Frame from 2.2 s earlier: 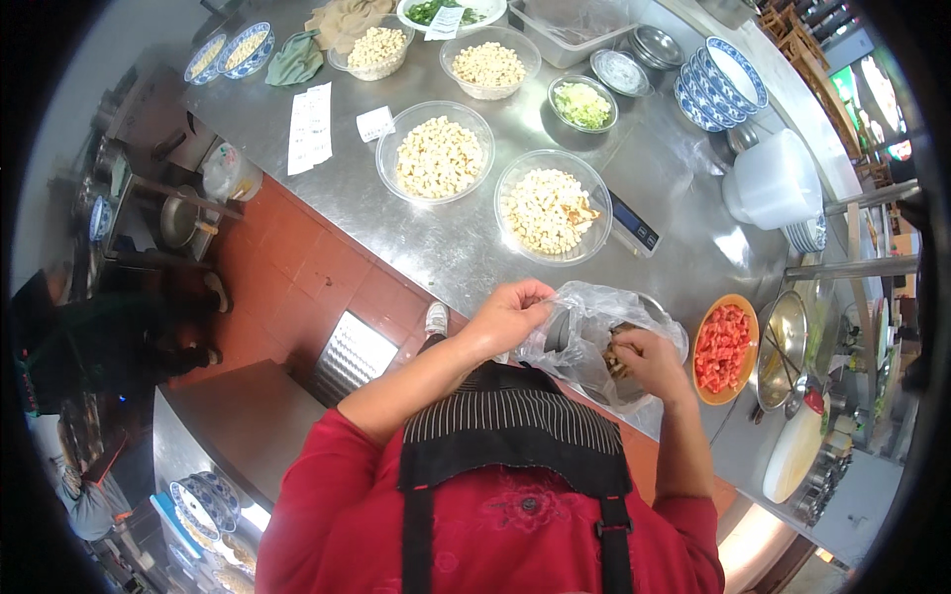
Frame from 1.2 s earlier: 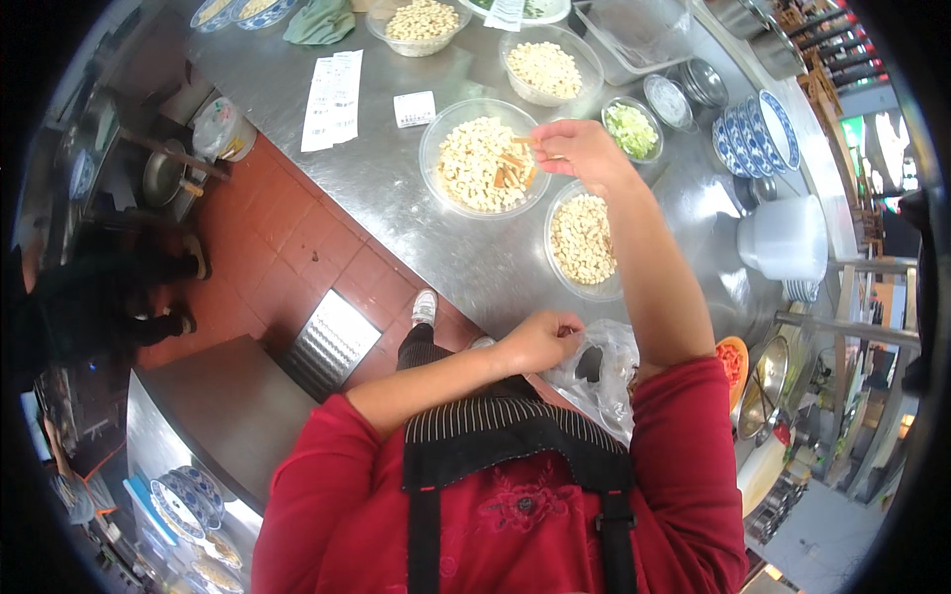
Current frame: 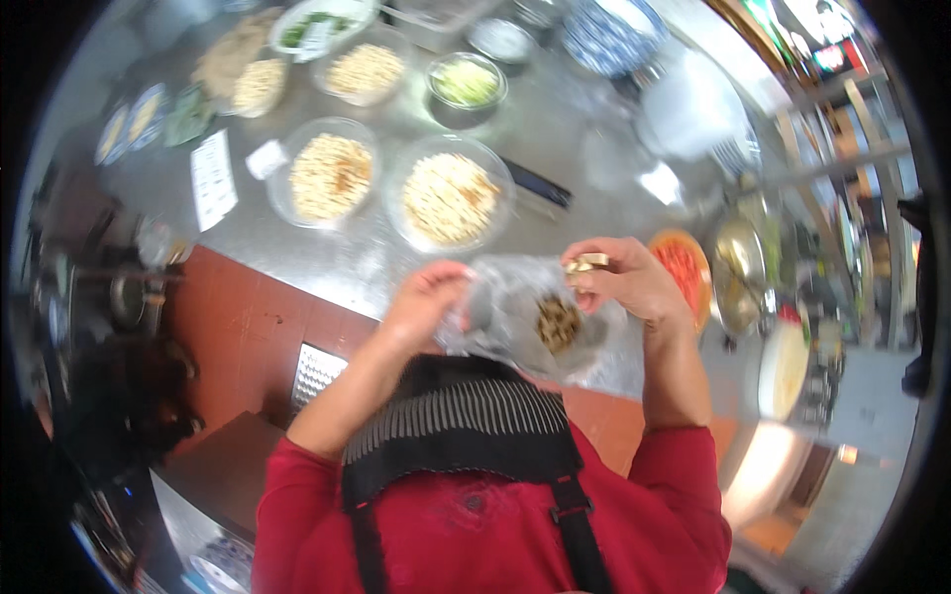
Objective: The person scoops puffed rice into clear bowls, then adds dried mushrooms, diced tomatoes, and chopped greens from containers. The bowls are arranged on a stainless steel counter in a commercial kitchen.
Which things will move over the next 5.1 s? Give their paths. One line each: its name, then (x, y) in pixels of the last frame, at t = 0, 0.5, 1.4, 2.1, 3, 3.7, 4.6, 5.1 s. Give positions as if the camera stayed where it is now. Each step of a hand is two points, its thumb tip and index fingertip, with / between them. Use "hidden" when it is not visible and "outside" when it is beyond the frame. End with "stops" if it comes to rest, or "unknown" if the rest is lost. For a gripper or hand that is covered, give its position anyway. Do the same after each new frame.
clear plastic bag of brown strips: (532, 315) (513, 317) (529, 308) (533, 313) hidden (568, 303) stops
handful of brown strips: (585, 264) (395, 65) hidden hidden hidden hidden hidden hidden
handful of brown strips: hidden hidden hidden (585, 291) (283, 59) hidden hidden hidden
handful of diced tomatoes: hidden hidden hidden hidden hidden hidden (662, 277) (596, 195)
left hand: (465, 284)/(473, 276) (459, 300)/(470, 296) (468, 268)/(477, 268) (480, 279)/(488, 281) (333, 250)/(349, 243) (380, 266)/(398, 255) (489, 332)/(494, 309) (505, 326)/(506, 318)
right hand: (572, 276)/(562, 264) (390, 65)/(392, 54) (527, 323)/(522, 287) (592, 281)/(581, 273) (280, 48)/(279, 49) (540, 206)/(535, 202) (658, 279)/(663, 266) (591, 196)/(581, 191)

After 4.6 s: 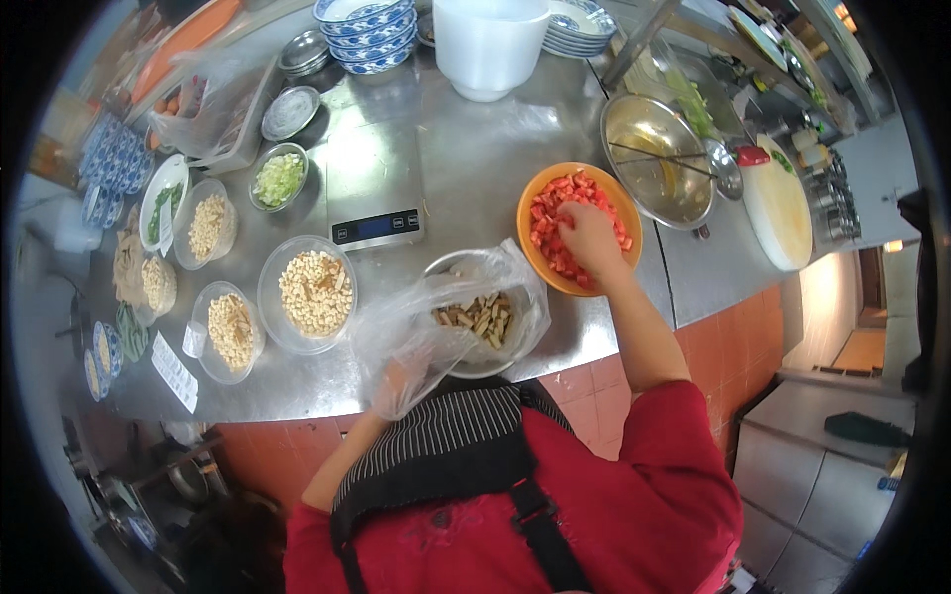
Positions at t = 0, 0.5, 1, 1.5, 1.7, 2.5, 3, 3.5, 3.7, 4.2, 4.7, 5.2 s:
handful of diced tomatoes: (568, 220) (396, 223) (331, 283) (236, 329) (246, 348) (246, 348) (246, 348) hidden hidden hidden hidden hidden
handful of diced tomatoes: hidden hidden hidden hidden hidden (578, 214) (256, 295) (237, 324) stops
handful of diced tomatoes: hidden hidden hidden hidden hidden hidden hidden hidden hidden (593, 203) (248, 183) (211, 215)
left hand: (429, 372)/(425, 348) (424, 369)/(430, 356) (358, 402)/(362, 394) (332, 401)/(335, 392) (329, 403)/(334, 394) (350, 397)/(351, 387) (351, 401)/(352, 392) (336, 408)/(336, 398) (327, 400)/(328, 392) (334, 400)/(334, 393) (269, 401)/(258, 394) (257, 392)/(236, 383)
right hand: (564, 224)/(563, 207) (394, 226)/(389, 224) (329, 268)/(332, 271) (230, 330)/(249, 322) (218, 295)/(235, 284) (569, 208)/(570, 206) (255, 305)/(257, 298) (378, 167)/(380, 163) (569, 197)/(583, 183) (588, 194)/(586, 188) (258, 168)/(260, 172) (214, 207)/(218, 210)

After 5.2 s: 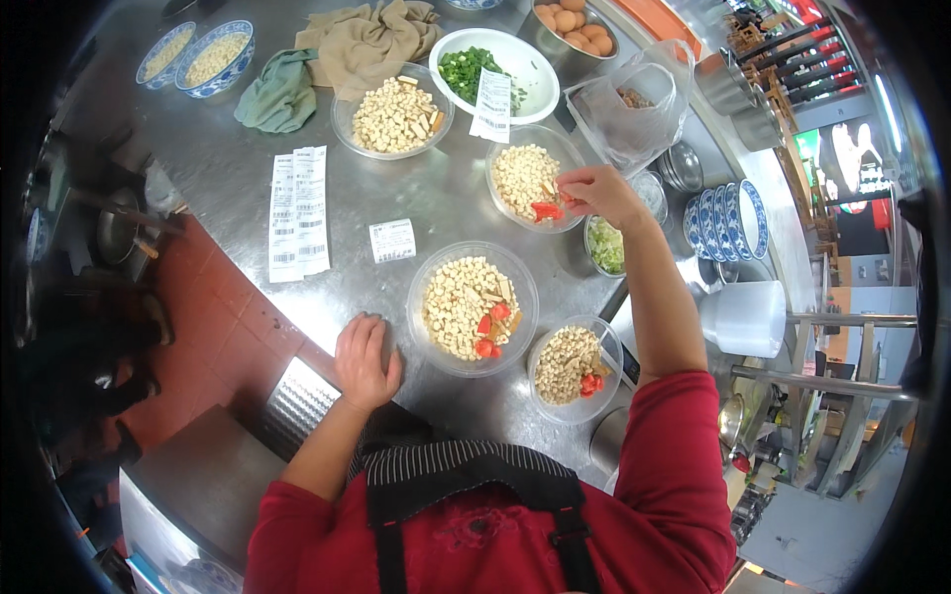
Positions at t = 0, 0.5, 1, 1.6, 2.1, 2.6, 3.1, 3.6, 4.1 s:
handful of diced tomatoes: (566, 195) (441, 140) (395, 135) (395, 135) (395, 135) hidden hidden hidden hidden
handful of diced tomatoes: hidden hidden hidden (677, 417) (699, 366) (423, 131) (409, 122) hidden hidden
left hand: (391, 352)/(381, 324) (395, 356)/(387, 326) (391, 349)/(383, 322) (367, 330)/(353, 309) (373, 349)/(362, 330) (381, 338)/(369, 314) (376, 338)/(365, 312) (523, 455)/(529, 428) (593, 420)/(584, 410)
right hand: (567, 187)/(561, 189) (440, 128)/(437, 131) (687, 223)/(676, 216) (676, 419)/(684, 413) (703, 360)/(697, 349) (417, 115)/(419, 122) (757, 337)/(757, 325) (655, 485)/(638, 477) (656, 463)/(655, 454)

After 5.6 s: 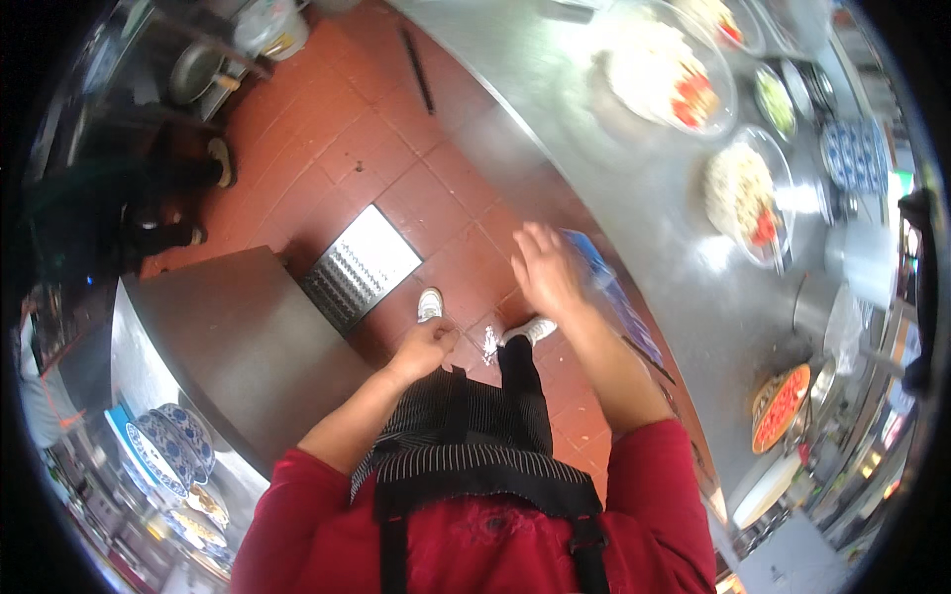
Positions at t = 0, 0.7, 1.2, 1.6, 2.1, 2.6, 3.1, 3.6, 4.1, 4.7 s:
stainless steel fridge door: (498, 171) (460, 115) (439, 140) (461, 292) (536, 347) stops
white tub of chopped greens: hidden hidden hidden hidden (494, 150) (494, 150) (499, 156) (482, 139) (449, 147) (428, 151)
left hand: (457, 335)/(454, 334) (324, 220)/(329, 224) (281, 57)/(289, 61) (325, 10)/(342, 10) (420, 127)/(430, 121) (485, 133)/(479, 137) (509, 114)/(513, 120) (464, 131)/(471, 132) (411, 157)/(418, 160) (365, 158)/(371, 157)
right hand: (521, 261)/(524, 237) (419, 103)/(430, 97) (325, 108)/(342, 103) (318, 279)/(336, 287) (457, 226)/(461, 231) (538, 153)/(550, 163) (539, 159)/(541, 159) (537, 156)/(541, 148) (539, 167)/(540, 162) (539, 177)/(541, 172)

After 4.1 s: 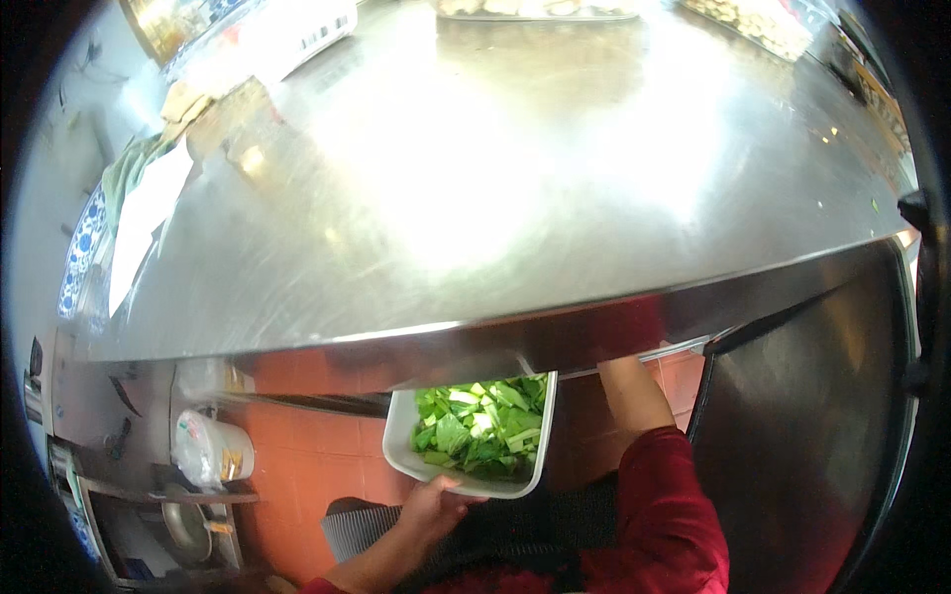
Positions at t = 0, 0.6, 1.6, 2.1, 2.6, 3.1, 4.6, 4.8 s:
white tub of chopped greens: (473, 423) (461, 450) (400, 571) (176, 573) (91, 451) (64, 411) (70, 442) (74, 449)
handful of black mushrooms: hidden hidden (871, 339) outside outside (770, 2) outside outside
left hand: (454, 476)/(464, 465) (414, 524)/(419, 513) outside unknown
right hand: (558, 320)/(551, 315) (571, 326)/(564, 321) (863, 315)/(840, 312) outside outside outside/(764, 21) outside outside

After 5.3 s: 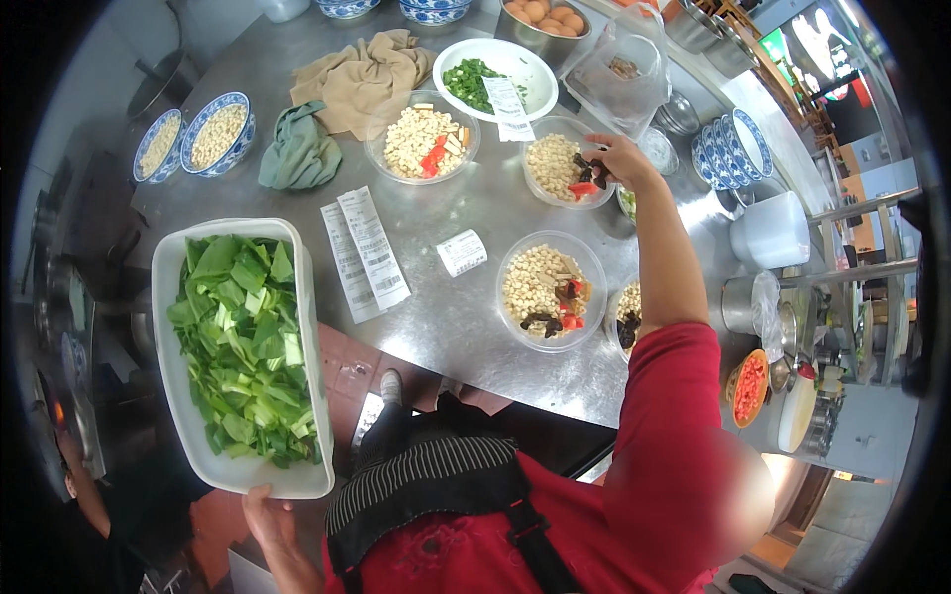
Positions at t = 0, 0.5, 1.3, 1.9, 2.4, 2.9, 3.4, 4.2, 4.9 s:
white tub of chopped greens: (244, 355) (250, 356) (256, 357) (252, 356) (253, 348) (323, 336) (301, 438) (333, 410) (325, 402)
handful of black mushrooms: (591, 168) (474, 127) (418, 133) (543, 122) (626, 169) hidden hidden hidden hidden
left hand: (264, 486)/(263, 464) (267, 483)/(265, 463) (264, 484)/(264, 464) (265, 481)/(264, 460) (258, 482)/(256, 459) (235, 459)/(238, 432) (274, 532)/(272, 513) (278, 484)/(287, 477) (307, 498)/(315, 490)
right hand: (587, 153)/(584, 152) (472, 108)/(467, 105) (408, 117)/(407, 129) (535, 134)/(534, 124) (630, 167)/(624, 175) (557, 449)/(551, 454) (488, 381)/(486, 380) (407, 413)/(415, 406) (337, 449)/(320, 441)

